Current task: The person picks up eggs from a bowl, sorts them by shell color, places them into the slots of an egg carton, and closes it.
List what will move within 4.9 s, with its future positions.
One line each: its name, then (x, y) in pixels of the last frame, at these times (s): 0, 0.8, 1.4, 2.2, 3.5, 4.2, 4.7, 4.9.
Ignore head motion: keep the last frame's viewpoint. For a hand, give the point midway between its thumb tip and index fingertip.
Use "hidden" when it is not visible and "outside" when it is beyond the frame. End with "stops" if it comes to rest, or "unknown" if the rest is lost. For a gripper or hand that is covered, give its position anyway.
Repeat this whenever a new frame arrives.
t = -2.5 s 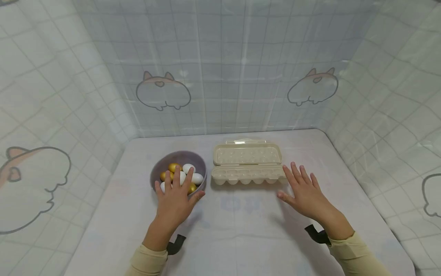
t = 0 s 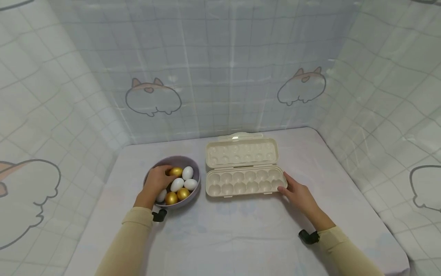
golden egg: (176, 172) (176, 169) (176, 161) (202, 153) (230, 155) (244, 157) (254, 160) (258, 162)
left hand: (167, 173) (168, 172) (169, 163) (194, 156) (223, 158) (237, 161) (247, 164) (252, 166)

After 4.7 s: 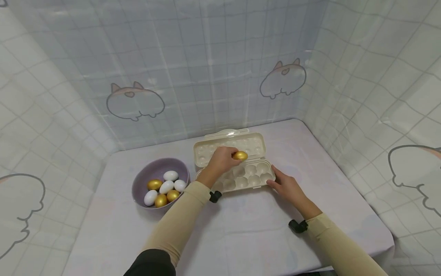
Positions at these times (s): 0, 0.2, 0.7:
golden egg: (240, 156) (245, 158) (254, 162)
left hand: (234, 161) (240, 162) (247, 168)

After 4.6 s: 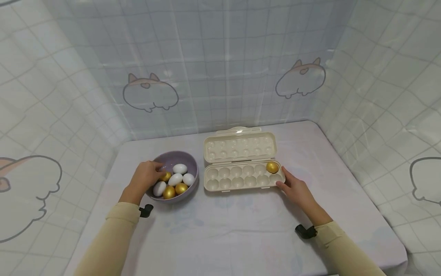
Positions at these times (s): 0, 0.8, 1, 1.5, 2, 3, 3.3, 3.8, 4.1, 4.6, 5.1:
golden egg: (165, 176) (166, 173) (166, 173) (168, 165) (173, 156) (197, 143) (206, 144) (219, 146) (226, 147) (240, 153) (254, 159)
left hand: (158, 170) (161, 174) (161, 174) (162, 166) (168, 157) (191, 144) (201, 144) (214, 146) (221, 148) (236, 153) (250, 160)

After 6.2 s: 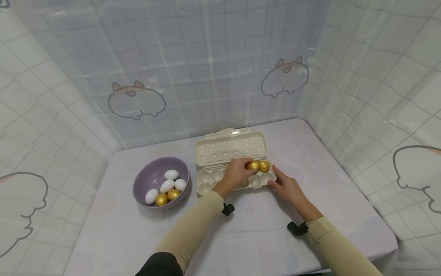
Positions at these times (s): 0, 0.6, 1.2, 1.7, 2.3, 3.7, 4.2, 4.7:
left hand: (250, 168) (251, 168) (250, 168) (244, 165) (218, 160) (169, 176) (164, 181) (162, 182)

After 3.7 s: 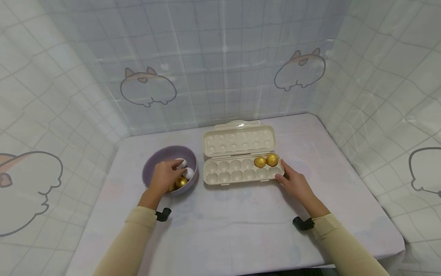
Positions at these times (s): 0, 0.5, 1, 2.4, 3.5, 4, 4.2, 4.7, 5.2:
golden egg: (181, 182) (181, 182) (181, 182) (188, 174) (186, 174) (186, 163) (188, 158) (200, 151) (223, 152)
left hand: (178, 165) (173, 170) (171, 171) (183, 177) (183, 176) (181, 165) (182, 159) (195, 152) (218, 152)

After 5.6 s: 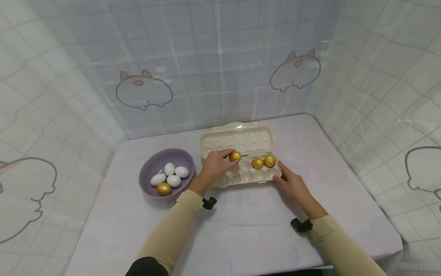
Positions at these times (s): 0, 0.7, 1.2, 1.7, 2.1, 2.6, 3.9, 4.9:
golden egg: (235, 156) (246, 164) stops
left hand: (231, 158) (243, 164) (244, 164) (243, 164) (242, 164) (238, 163) (179, 156) (159, 183)

